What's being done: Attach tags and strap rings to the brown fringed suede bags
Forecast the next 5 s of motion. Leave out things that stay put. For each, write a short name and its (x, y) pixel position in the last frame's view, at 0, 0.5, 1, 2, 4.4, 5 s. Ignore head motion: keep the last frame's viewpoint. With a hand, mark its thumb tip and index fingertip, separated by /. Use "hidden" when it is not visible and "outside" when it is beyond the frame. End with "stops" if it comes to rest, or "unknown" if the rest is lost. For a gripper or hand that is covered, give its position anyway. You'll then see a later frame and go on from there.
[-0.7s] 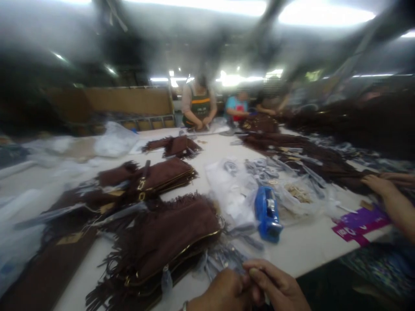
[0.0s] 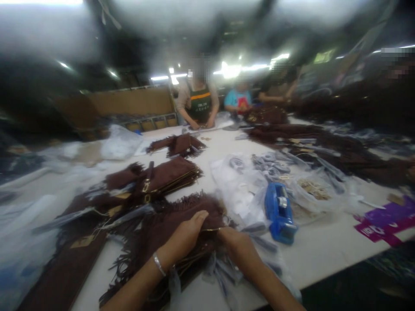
brown fringed suede bag: (165, 235) (171, 239) (176, 230) (173, 234) (175, 223) (175, 223)
coiled strap in clear plastic wrap: (237, 162) (237, 162) (237, 162) (237, 162) (237, 162) (224, 163)
brown paper hang tag: (225, 221) (223, 206) stops
left hand: (194, 230)/(208, 215) (210, 244)/(216, 241) (213, 236)/(215, 229) (204, 224)/(205, 231) (226, 179)/(229, 180) (230, 168)/(227, 168)
right hand: (222, 239)/(216, 240) (222, 228)/(217, 231) (220, 228)/(219, 234) (216, 231)/(211, 233) unknown

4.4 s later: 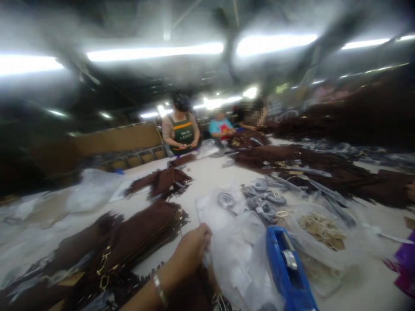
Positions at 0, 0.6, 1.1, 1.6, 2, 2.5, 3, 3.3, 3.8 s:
coiled strap in clear plastic wrap: (226, 200) (206, 209) outside outside stops
left hand: (208, 239)/(212, 240) (214, 216)/(211, 217) outside outside outside outside outside outside outside

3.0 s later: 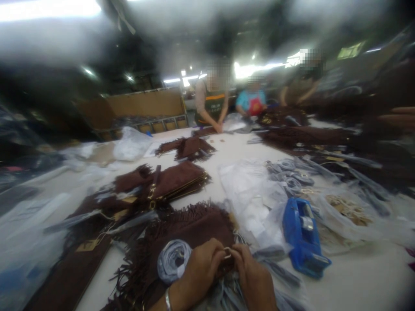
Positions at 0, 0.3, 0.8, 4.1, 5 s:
right hand: (234, 253)/(231, 253) (233, 262)/(231, 262) (231, 259)/(224, 257) unknown

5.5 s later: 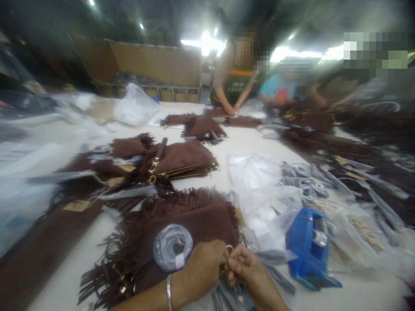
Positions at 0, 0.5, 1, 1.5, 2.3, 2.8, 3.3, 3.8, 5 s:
right hand: (230, 259)/(232, 264) (229, 258)/(232, 263) (230, 260)/(228, 259) (258, 282)/(254, 271) (250, 267)/(248, 262) (240, 268)/(235, 264) (252, 282)/(247, 284) (237, 266)/(230, 267) (232, 263)/(228, 264)

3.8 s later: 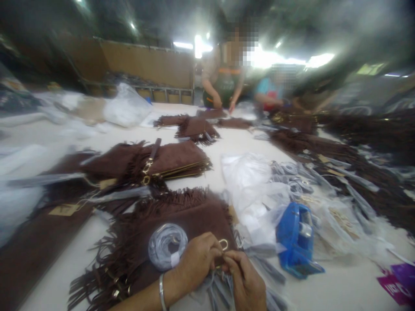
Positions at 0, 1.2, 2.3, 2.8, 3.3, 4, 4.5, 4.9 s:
coiled strap in clear plastic wrap: (168, 246) (168, 246) (168, 246) (168, 246) (168, 246) (176, 245) (237, 268) (243, 275)
left hand: (217, 250)/(220, 257) (218, 252)/(221, 259) (216, 252)/(219, 260) (217, 250)/(219, 258) (217, 249)/(219, 257) (173, 263)/(179, 258) (198, 271)/(198, 248) (187, 238)/(185, 242)
right hand: (231, 259)/(224, 260) (226, 256)/(223, 258) (222, 249)/(225, 256) (221, 248)/(226, 254) (221, 247)/(225, 253) (211, 280)/(203, 261) (245, 294)/(245, 273) outside/(249, 291)

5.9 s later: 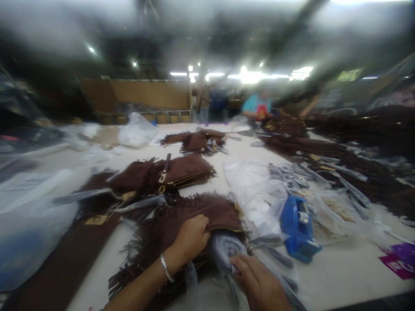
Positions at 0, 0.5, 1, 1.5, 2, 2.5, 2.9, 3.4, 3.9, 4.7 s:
left hand: (204, 232)/(206, 233) (206, 233)/(210, 234) (208, 235)/(212, 236) (207, 230)/(207, 231) (209, 232)/(208, 232) (204, 239)/(205, 235) (199, 240)/(204, 240) (192, 252)/(208, 240) stops
right hand: (240, 272)/(230, 261) (217, 241)/(211, 240) (221, 248)/(213, 244) (197, 258)/(190, 249) (209, 249)/(204, 248) (210, 244)/(202, 238) (216, 251)/(209, 249) (215, 253)/(209, 247) (178, 291)/(181, 294) unknown

